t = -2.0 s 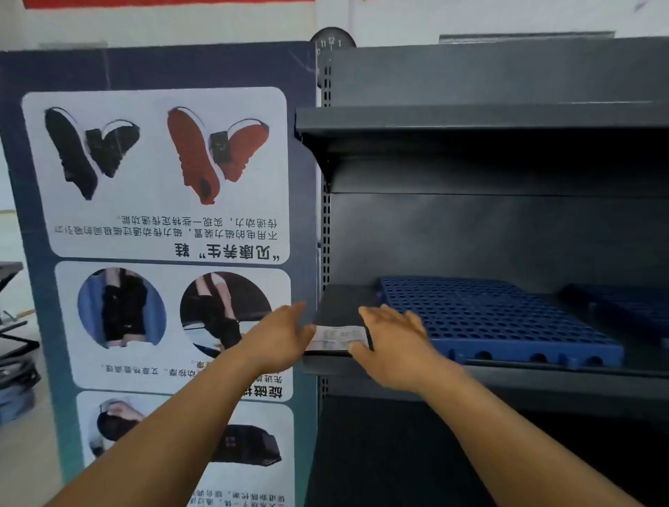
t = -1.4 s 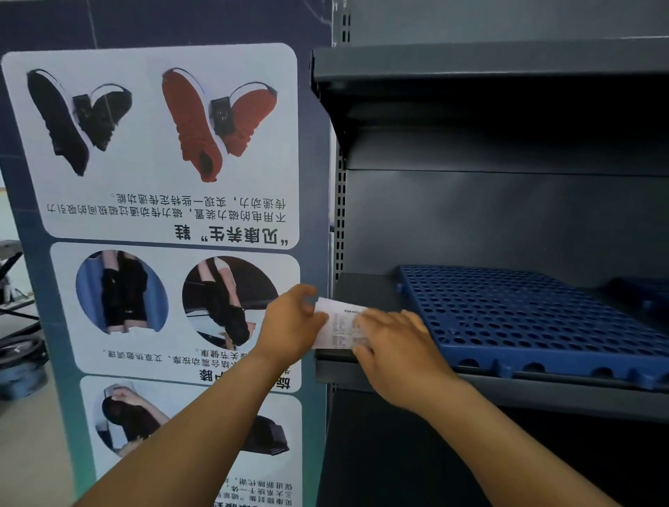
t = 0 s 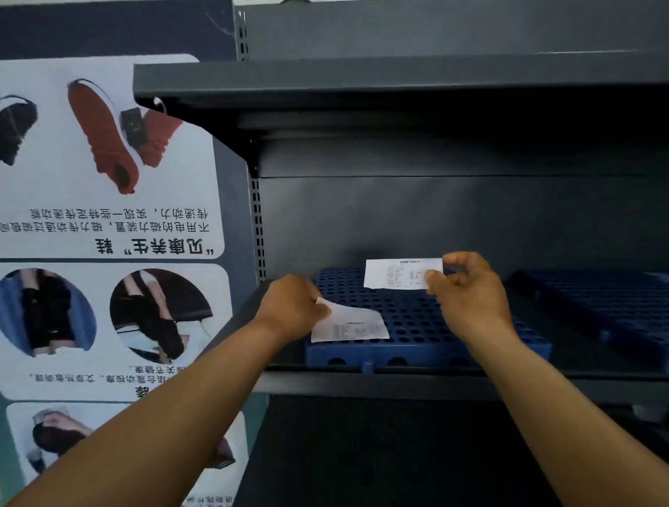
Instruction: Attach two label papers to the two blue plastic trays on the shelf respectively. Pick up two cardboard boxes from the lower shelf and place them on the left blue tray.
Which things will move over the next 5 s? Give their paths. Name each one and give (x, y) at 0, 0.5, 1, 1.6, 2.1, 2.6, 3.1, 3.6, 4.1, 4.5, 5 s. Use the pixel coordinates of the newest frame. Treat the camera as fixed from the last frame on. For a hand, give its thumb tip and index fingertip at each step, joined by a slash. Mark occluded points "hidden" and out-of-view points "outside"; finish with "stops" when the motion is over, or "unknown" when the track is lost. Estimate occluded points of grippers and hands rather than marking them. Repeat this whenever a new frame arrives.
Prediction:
narrow white label paper: (402, 274) (432, 283) (584, 297) outside outside outside stops
left hand: (323, 305)/(312, 312) (409, 273)/(391, 262) (554, 303)/(546, 296) outside/(666, 319) outside/(657, 340) outside outside unknown
right hand: (428, 265)/(438, 254) (462, 273)/(461, 258) (622, 287)/(623, 290) outside outside outside unknown

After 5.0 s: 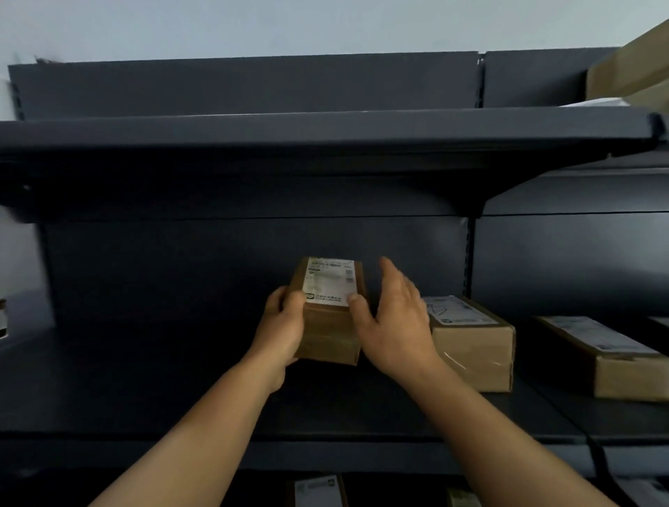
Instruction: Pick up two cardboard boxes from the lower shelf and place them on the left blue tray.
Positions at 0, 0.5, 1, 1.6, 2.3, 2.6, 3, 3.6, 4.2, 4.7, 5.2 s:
cardboard box with yellowish tape: (328, 310) (353, 323) (374, 331) (194, 393) hidden hidden hidden hidden hidden hidden hidden
cardboard box with scribbled label: (470, 343) (470, 343) (458, 335) (358, 348) hidden hidden hidden hidden hidden hidden hidden
left hand: (301, 289)/(296, 284) (328, 299)/(329, 301) (356, 312)/(358, 318) (113, 400)/(157, 379) unknown
right hand: (354, 288)/(383, 250) (498, 297)/(531, 307) (483, 307)/(474, 321) (388, 314)/(373, 314) unknown

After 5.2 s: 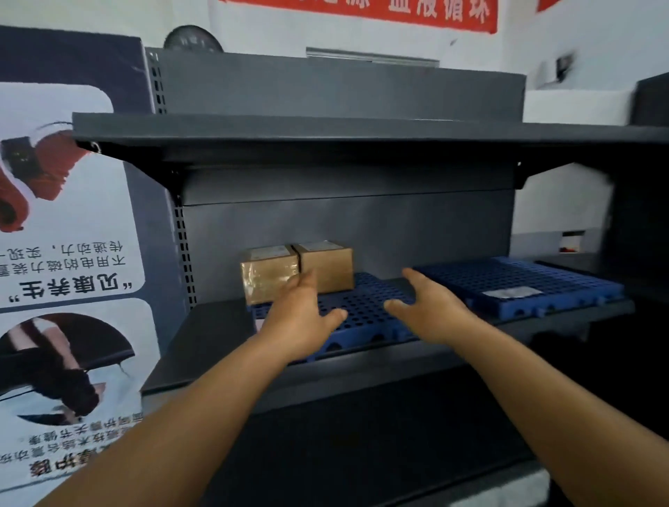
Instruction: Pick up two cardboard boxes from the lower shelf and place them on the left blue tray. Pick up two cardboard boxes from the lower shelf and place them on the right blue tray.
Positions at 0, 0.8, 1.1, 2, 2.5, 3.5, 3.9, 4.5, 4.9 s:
left hand: (348, 306)/(316, 260) outside unknown
right hand: (382, 294)/(404, 260) outside unknown

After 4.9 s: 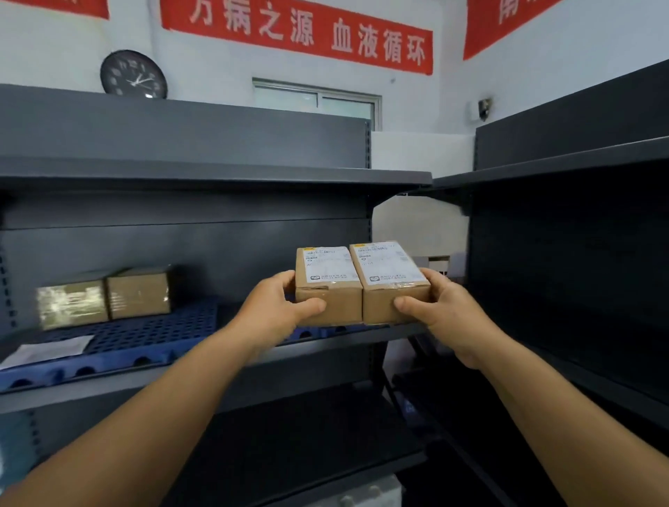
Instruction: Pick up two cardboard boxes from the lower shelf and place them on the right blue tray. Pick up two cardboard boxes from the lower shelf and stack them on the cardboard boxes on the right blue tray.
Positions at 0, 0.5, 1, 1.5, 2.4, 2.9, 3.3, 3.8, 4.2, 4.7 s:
small labeled cardboard box: (328, 284) (291, 268) (294, 284) (291, 283) (290, 288) stops
small labeled cardboard box: (390, 281) (331, 263) (327, 279) (324, 277) (324, 285) stops
left hand: (324, 301)/(321, 272) (285, 278)/(283, 265) (287, 292)/(285, 280) (285, 291)/(279, 280) (428, 366)/(411, 313) outside unknown
right hand: (395, 296)/(399, 264) (336, 270)/(336, 256) (334, 284)/(333, 277) (329, 282)/(332, 277) (446, 364)/(476, 327) outside unknown

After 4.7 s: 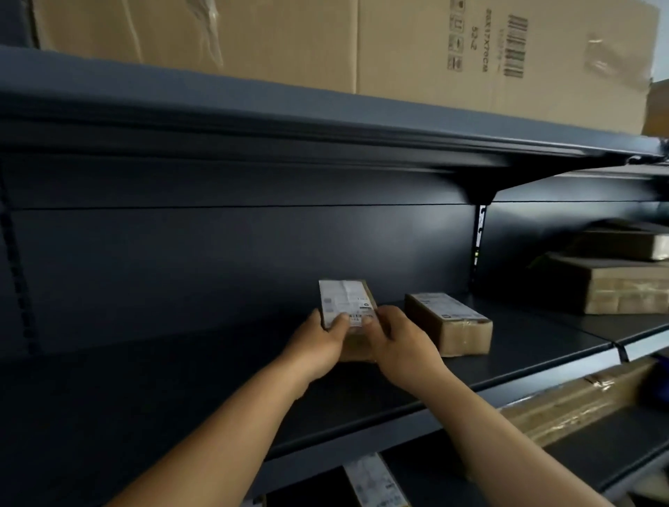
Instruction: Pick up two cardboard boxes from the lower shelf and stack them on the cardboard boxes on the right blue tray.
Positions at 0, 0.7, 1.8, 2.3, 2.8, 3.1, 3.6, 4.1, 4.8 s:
small labeled cardboard box: (348, 317) (377, 314) outside hidden hidden hidden hidden hidden hidden
small labeled cardboard box: (450, 323) (451, 321) (124, 384) hidden hidden hidden hidden hidden hidden
left hand: (345, 310)/(339, 307) (389, 309)/(378, 299) outside unknown
right hand: (364, 313)/(373, 304) (446, 294)/(472, 295) (155, 356)/(154, 332) unknown

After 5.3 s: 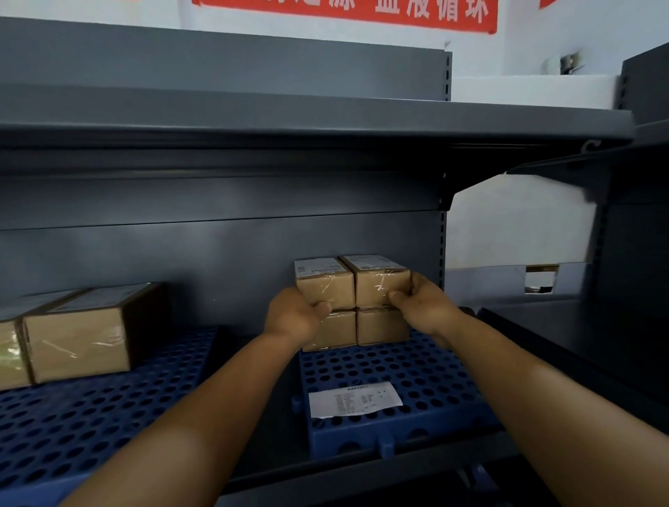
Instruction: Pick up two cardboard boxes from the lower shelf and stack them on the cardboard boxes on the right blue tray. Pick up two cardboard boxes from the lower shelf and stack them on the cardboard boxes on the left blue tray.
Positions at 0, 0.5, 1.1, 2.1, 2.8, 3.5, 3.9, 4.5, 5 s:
left hand: (327, 300)/(317, 301) (355, 315)/(317, 290) outside/(452, 414) unknown
right hand: (389, 291)/(395, 279) (406, 301)/(430, 276) outside/(574, 418) unknown

